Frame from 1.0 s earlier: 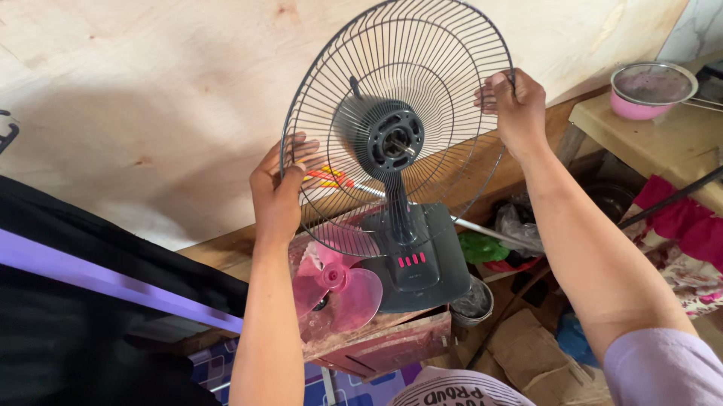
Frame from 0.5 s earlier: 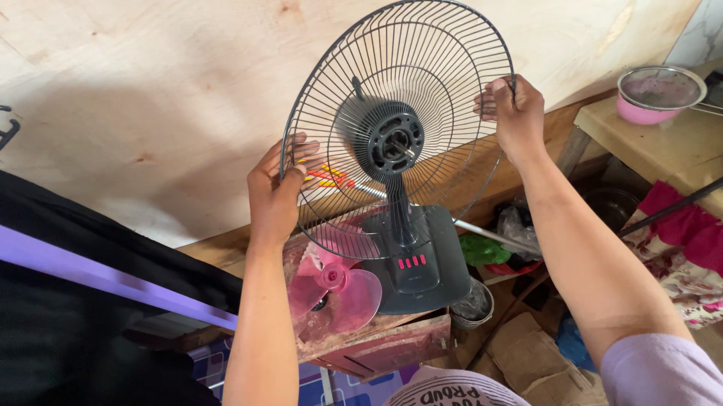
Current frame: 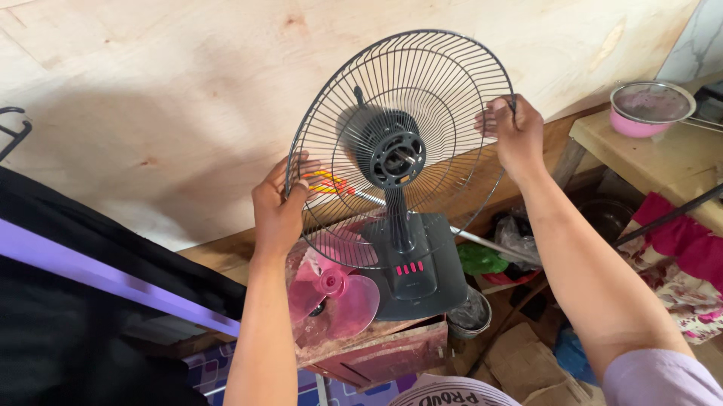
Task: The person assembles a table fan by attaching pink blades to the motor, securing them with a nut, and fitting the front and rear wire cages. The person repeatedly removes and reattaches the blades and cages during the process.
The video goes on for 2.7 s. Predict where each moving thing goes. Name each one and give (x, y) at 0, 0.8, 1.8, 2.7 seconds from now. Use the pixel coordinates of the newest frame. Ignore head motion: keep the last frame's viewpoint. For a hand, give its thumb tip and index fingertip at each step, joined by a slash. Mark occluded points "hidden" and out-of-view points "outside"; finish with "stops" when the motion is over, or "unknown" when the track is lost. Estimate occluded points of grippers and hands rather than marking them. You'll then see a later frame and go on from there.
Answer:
round wire fan cage: (399, 152) (387, 158) (247, 219) (237, 222)
pink fan blades: (331, 282) (331, 282) (329, 263) (331, 257)
left hand: (302, 183)/(308, 155) (256, 194)/(263, 166) (167, 299)/(177, 278) (150, 306)/(153, 285)
right hand: (499, 100)/(489, 108) (526, 88)/(512, 96) (374, 264)/(375, 266) (388, 269)/(386, 268)

